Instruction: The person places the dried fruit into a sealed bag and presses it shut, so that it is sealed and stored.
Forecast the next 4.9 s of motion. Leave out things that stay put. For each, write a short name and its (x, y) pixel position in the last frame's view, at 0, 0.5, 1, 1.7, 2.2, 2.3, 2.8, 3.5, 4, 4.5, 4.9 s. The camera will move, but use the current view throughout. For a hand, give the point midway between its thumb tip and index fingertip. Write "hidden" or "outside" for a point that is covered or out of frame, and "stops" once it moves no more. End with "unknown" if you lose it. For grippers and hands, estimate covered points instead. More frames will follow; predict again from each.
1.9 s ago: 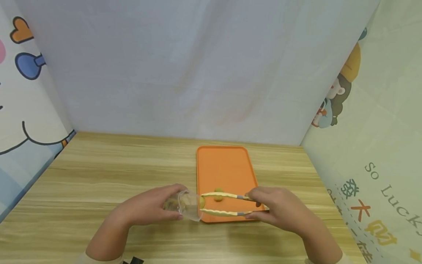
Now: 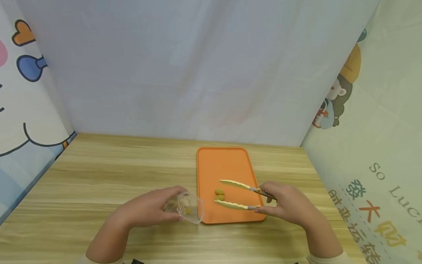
yellow-tipped metal tongs: (251, 197) (249, 199) (248, 201) (253, 206) (257, 208) (257, 208) (257, 209) (255, 209) (252, 206) stops
clear zip bag: (184, 208) (182, 207) (182, 207) (187, 214) (192, 216) (192, 217) (193, 217) (192, 216) (189, 212) stops
yellow dried fruit: (188, 210) (186, 211) (186, 211) (191, 217) (196, 219) (196, 219) (197, 220) (196, 220) (193, 215) stops
left hand: (186, 203) (185, 202) (184, 202) (189, 209) (194, 211) (194, 211) (195, 211) (194, 211) (190, 207) stops
right hand: (252, 200) (249, 201) (249, 202) (253, 207) (257, 209) (257, 209) (257, 210) (257, 210) (253, 207) stops

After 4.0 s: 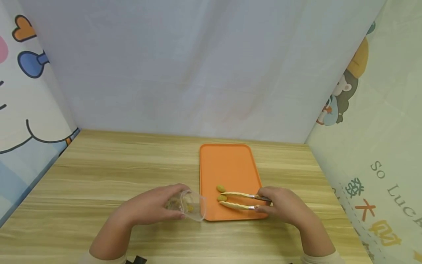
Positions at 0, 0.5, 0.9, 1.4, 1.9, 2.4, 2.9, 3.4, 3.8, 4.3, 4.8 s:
yellow-tipped metal tongs: (251, 202) (250, 200) (250, 199) (250, 198) (250, 198) (248, 199) (244, 203) (241, 207) (237, 209) (234, 209) (236, 214)
yellow dried fruit: (222, 198) (221, 197) (222, 195) (221, 194) (219, 193) (215, 195) (211, 200) (206, 206) (202, 208) (198, 208) (198, 213)
left hand: (188, 201) (188, 199) (188, 199) (188, 199) (189, 200) (189, 200) (189, 201) (190, 201) (190, 202) (191, 203) (194, 209)
right hand: (253, 203) (252, 202) (252, 201) (251, 199) (252, 200) (252, 202) (248, 205) (244, 208) (240, 209) (236, 209) (239, 213)

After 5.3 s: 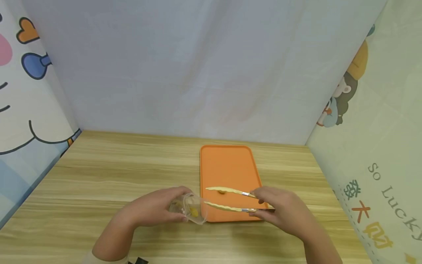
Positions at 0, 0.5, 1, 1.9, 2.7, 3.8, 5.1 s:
yellow-tipped metal tongs: (243, 201) (252, 193) (259, 192) (254, 197) (250, 198) stops
right hand: (245, 202) (254, 197) (258, 195) (252, 198) (249, 198) stops

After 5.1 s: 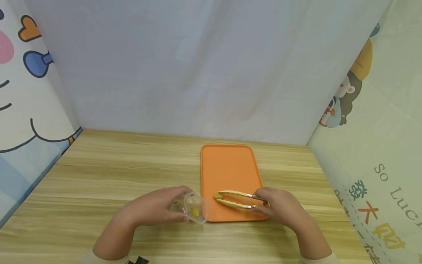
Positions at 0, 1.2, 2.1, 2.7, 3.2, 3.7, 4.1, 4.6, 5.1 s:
yellow-tipped metal tongs: (249, 201) (250, 198) (246, 203) (244, 208) (240, 211) (243, 207) (255, 194) (274, 178) (289, 176)
yellow dried fruit: (218, 196) (218, 191) (210, 197) (207, 205) (201, 209) (200, 215) hidden hidden hidden
right hand: (249, 202) (253, 201) (249, 205) (247, 209) (241, 210) (246, 208) (255, 197) (270, 178) (283, 173)

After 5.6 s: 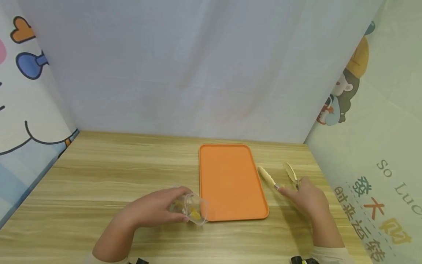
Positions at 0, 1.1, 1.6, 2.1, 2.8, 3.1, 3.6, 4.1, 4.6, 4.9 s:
yellow-tipped metal tongs: (287, 188) (294, 196) stops
clear zip bag: (189, 208) (195, 213) (203, 222) (208, 228) (214, 226) (216, 224) (219, 221) (220, 219) (223, 219) (226, 224)
left hand: (190, 204) (192, 204) (198, 209) (205, 211) (210, 208) (210, 205) (203, 201) (196, 199) (196, 202) (198, 206)
right hand: (282, 184) (253, 192) (220, 218) (224, 221) (231, 211) (233, 209) (237, 208) (239, 203) (243, 201) (248, 204)

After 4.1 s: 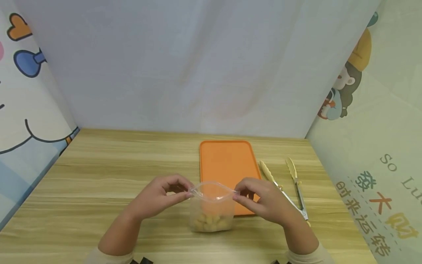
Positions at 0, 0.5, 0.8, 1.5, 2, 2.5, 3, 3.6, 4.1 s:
clear zip bag: (212, 210) (215, 210) (218, 214) (218, 214) (218, 215) (217, 214) (220, 219) stops
left hand: (189, 190) (189, 192) (190, 196) (190, 197) (191, 197) (192, 198) (195, 202) stops
right hand: (231, 194) (236, 192) (240, 195) (241, 194) (240, 194) (238, 195) (238, 199) stops

